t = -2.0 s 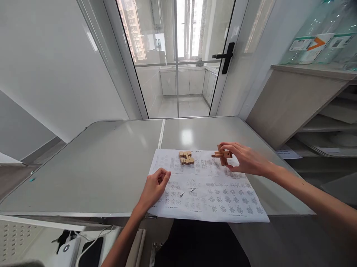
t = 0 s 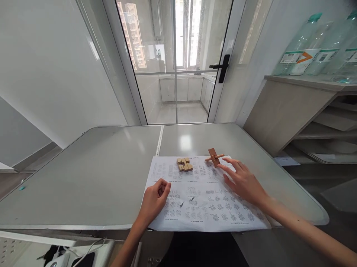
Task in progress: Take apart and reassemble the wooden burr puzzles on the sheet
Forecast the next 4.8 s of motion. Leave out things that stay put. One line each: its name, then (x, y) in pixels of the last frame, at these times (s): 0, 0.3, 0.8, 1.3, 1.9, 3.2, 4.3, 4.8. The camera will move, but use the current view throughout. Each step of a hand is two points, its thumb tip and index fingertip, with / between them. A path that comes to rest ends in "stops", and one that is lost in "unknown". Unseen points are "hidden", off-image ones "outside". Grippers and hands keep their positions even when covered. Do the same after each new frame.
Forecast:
light wooden burr puzzle: (185, 165) (185, 165) (185, 165) (185, 165) (185, 165) (185, 161) (199, 178) (192, 175)
left hand: (171, 183)/(167, 193) (172, 183)/(167, 193) (171, 184)/(167, 193) (171, 183)/(167, 193) (171, 182)/(166, 193) (191, 168)/(184, 157) (200, 193)/(197, 172) (193, 187)/(194, 168)
right hand: (228, 174)/(219, 168) (218, 177)/(209, 171) (224, 173)/(220, 167) (226, 176)/(224, 175) (214, 184)/(211, 188) (214, 182)/(210, 186) (213, 183)/(210, 186) (208, 190)/(203, 170)

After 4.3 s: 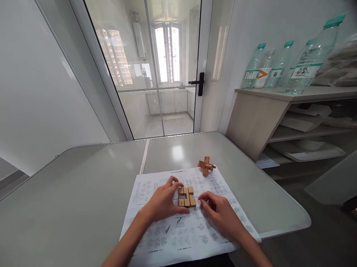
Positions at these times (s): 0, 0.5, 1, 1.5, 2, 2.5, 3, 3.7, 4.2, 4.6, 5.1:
light wooden burr puzzle: (186, 197) (178, 195) (178, 193) (179, 190) (173, 192) (174, 188) (175, 180) stops
left hand: (189, 215)/(185, 190) (181, 208)/(181, 186) (179, 206)/(179, 184) (179, 204)/(177, 182) (175, 198)/(174, 179) (173, 189)/(169, 177) (174, 189)/(178, 187) (174, 188)/(176, 188) (174, 187)/(176, 186) (176, 188)/(178, 187) (178, 189)/(180, 188)
right hand: (201, 200)/(199, 204) (197, 210)/(190, 186) (191, 204)/(189, 185) (185, 198)/(180, 181) (175, 209)/(171, 187) (173, 203)/(171, 184) (174, 192)/(173, 178) (177, 189)/(179, 186) (181, 187)/(174, 183) (180, 188)/(178, 184) (180, 189)/(179, 186)

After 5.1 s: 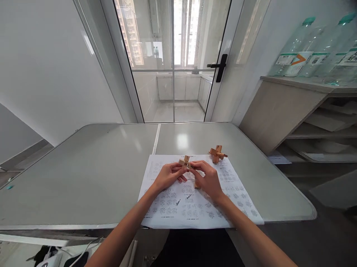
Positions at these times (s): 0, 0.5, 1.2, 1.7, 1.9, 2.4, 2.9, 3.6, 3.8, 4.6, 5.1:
left hand: (188, 168)/(189, 169) (187, 169)/(188, 168) (189, 170)/(189, 169) (189, 170)/(189, 170) (187, 167)/(188, 170) (188, 170)/(188, 172) (187, 168)/(188, 170) (188, 168)/(188, 171) (188, 168)/(187, 170) (188, 167)/(186, 172) (183, 163)/(183, 166)

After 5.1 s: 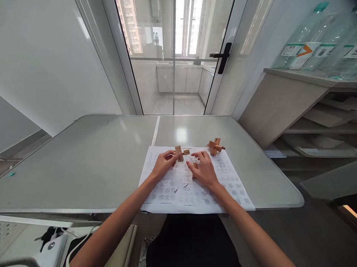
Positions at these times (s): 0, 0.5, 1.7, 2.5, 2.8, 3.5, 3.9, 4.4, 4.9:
light notched wooden piece: (195, 165) hidden (190, 172) (192, 159) (193, 156) (190, 157) (190, 159) (192, 157) hidden
left hand: (181, 154)/(180, 157) (179, 151)/(179, 157) (174, 147)/(177, 155) (178, 150)/(179, 157) (180, 151)/(179, 158) (183, 155)/(180, 162) (183, 154)/(184, 152) (189, 166)/(185, 150) (190, 168)/(185, 151)
right hand: (189, 161)/(191, 157) (193, 164)/(190, 161) (184, 179)/(178, 166) (192, 159)/(192, 158) (193, 157)/(193, 157) (192, 157)/(190, 156) (189, 160)/(186, 155) (190, 158)/(187, 160) (191, 156)/(188, 157)

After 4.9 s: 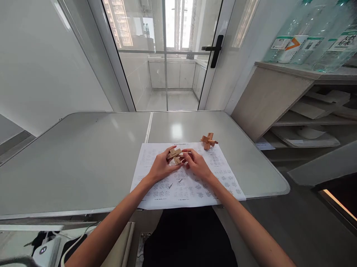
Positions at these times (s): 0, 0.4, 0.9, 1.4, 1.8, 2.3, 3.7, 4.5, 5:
right hand: (184, 153)/(182, 154) (183, 154)/(185, 156) (182, 157)/(184, 156) (182, 158)/(183, 158) (182, 157)/(182, 158) (184, 154)/(185, 155) (185, 153)/(184, 154) (181, 159)/(181, 158) (184, 154)/(182, 157)

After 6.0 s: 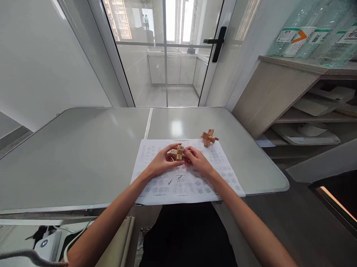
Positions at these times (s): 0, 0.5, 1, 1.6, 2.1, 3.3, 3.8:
light wooden burr puzzle: (178, 153) (201, 142) stops
left hand: (183, 162)/(182, 145) (179, 154)/(178, 143) (179, 153)/(180, 152) stops
right hand: (184, 148)/(184, 155) (200, 142)/(203, 144) (180, 159)/(184, 163) stops

